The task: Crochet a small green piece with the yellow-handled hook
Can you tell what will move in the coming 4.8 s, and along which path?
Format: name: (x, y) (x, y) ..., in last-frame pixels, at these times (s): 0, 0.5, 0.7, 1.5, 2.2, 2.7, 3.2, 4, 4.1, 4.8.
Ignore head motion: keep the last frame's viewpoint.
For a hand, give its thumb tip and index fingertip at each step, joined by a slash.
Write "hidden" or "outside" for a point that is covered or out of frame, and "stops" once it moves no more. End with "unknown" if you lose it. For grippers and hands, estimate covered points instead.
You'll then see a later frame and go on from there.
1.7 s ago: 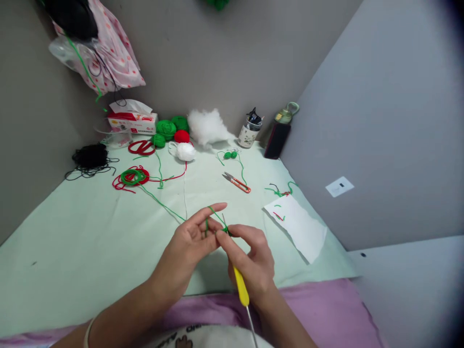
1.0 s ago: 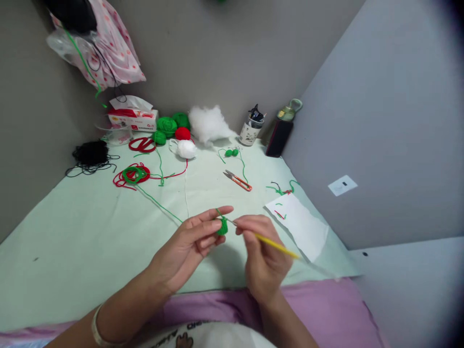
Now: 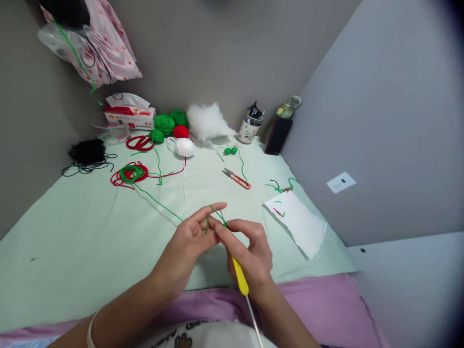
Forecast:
yellow-handled crochet hook: (240, 276) (266, 236) (260, 260) (274, 223) (266, 231) (274, 223) (267, 217) (281, 229) (269, 230) (267, 224)
right hand: (229, 238)/(215, 231) (235, 227)/(224, 224) (236, 232)/(226, 226) (248, 222)/(235, 225) (240, 221)/(231, 223) (249, 218)/(240, 220) (249, 213)/(237, 221) (250, 223)/(238, 224) (244, 220)/(231, 223) (243, 218)/(233, 219)

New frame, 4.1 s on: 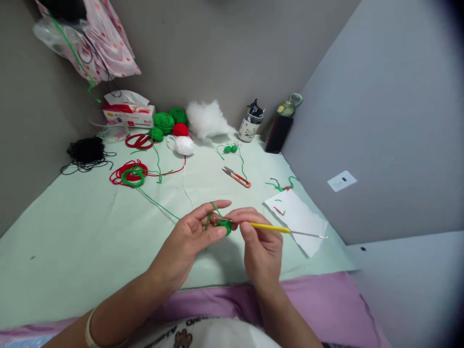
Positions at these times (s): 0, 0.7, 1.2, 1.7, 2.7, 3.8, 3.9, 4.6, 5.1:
yellow-handled crochet hook: (270, 228) (268, 222) (277, 233) (277, 227) (270, 217) (273, 229) (257, 256) (270, 217) (279, 234)
right hand: (244, 218)/(232, 221) (244, 216)/(233, 217) (246, 228)/(232, 225) (249, 221)/(238, 223) (253, 212)/(241, 217) (242, 219)/(232, 218) (234, 229)/(222, 221) (251, 214)/(241, 219) (247, 228)/(234, 227)

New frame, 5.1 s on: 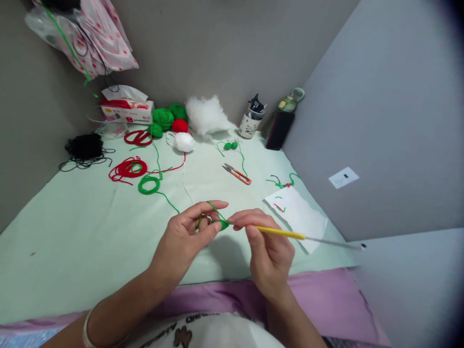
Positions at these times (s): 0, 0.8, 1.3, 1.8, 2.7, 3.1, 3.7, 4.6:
yellow-handled crochet hook: (279, 232) (267, 243) (267, 229) (273, 212) (272, 227) (279, 218) (251, 256) (269, 201)
small green crochet piece: (221, 224) (225, 222) (227, 226) (225, 224) (228, 226) (223, 227) (218, 222) (226, 215)
left hand: (225, 221)/(226, 206) (232, 218)/(230, 200) (232, 221)/(233, 205) (227, 221)/(229, 206) (231, 221)/(232, 205) (232, 223)/(234, 202) (230, 217)/(228, 199) (235, 211)/(235, 193)
right hand: (247, 225)/(233, 224) (236, 226)/(224, 220) (242, 218)/(235, 217) (256, 209)/(244, 216) (246, 219)/(236, 221) (256, 215)/(245, 219) (232, 228)/(221, 220) (245, 199)/(234, 200)

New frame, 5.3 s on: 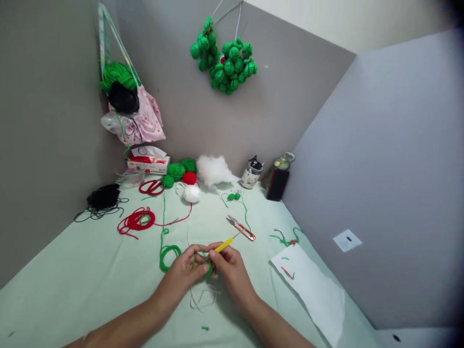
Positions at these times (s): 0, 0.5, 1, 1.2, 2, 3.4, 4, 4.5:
yellow-handled crochet hook: (223, 246) (223, 237) (221, 233) (221, 235) (219, 248) (280, 314) (289, 316) (285, 312)
small green crochet piece: (208, 268) (210, 258) (210, 254) (210, 256) (207, 276) (231, 312) (234, 315) (229, 320)
left hand: (216, 262)/(211, 254) (210, 250)/(210, 248) (210, 245)/(210, 244) (211, 247)/(210, 247) (214, 268)/(206, 263) (239, 308)/(230, 274) (238, 310)/(235, 284) (231, 310)/(234, 286)
right hand: (208, 250)/(205, 253) (210, 239)/(206, 249) (210, 235)/(206, 246) (209, 236)/(206, 248) (203, 255)/(203, 265) (248, 301)/(234, 299) (270, 305)/(256, 310) (263, 304)/(249, 312)

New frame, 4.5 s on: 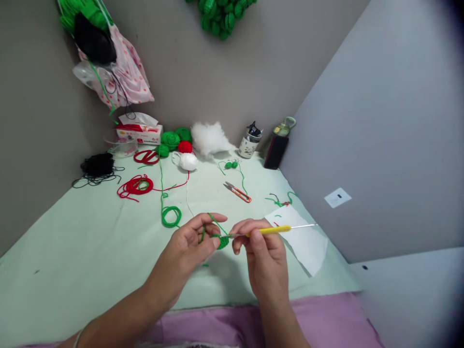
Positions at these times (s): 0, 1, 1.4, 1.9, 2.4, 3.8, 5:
yellow-handled crochet hook: (272, 230) (254, 236) (257, 236) (269, 234) (261, 228) (262, 243) (266, 234)
left hand: (223, 234)/(226, 219) (228, 232)/(221, 207) (225, 227)/(217, 203) (223, 225)/(223, 209) (221, 231)/(220, 212) (221, 233)/(222, 214) (219, 234)/(221, 221)
right hand: (252, 227)/(240, 234) (228, 231)/(227, 230) (234, 229)/(227, 229) (242, 230)/(235, 232) (245, 223)/(237, 227) (239, 234)/(229, 235) (244, 231)/(233, 236)

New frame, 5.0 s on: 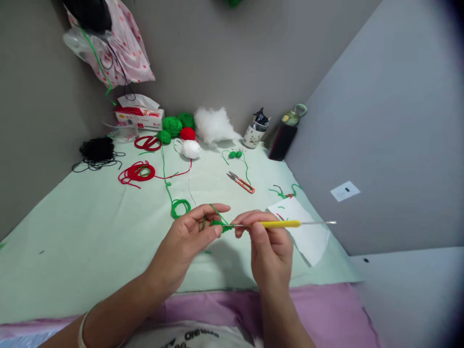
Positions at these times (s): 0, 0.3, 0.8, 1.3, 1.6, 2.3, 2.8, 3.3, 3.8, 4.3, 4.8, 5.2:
yellow-handled crochet hook: (278, 224) (267, 264) (276, 229) (289, 233) (274, 222) (273, 253) (272, 235) (282, 229) (275, 221) (243, 279) (270, 252) (275, 232)
right hand: (254, 221)/(242, 225) (239, 239)/(226, 233) (249, 222)/(239, 225) (253, 223)/(243, 221) (249, 217)/(240, 218) (240, 236)/(227, 230) (244, 223)/(232, 223) (254, 222)/(245, 222) (256, 219)/(241, 224) (236, 240)/(222, 232) (236, 232)/(225, 226) (246, 226)/(236, 225)

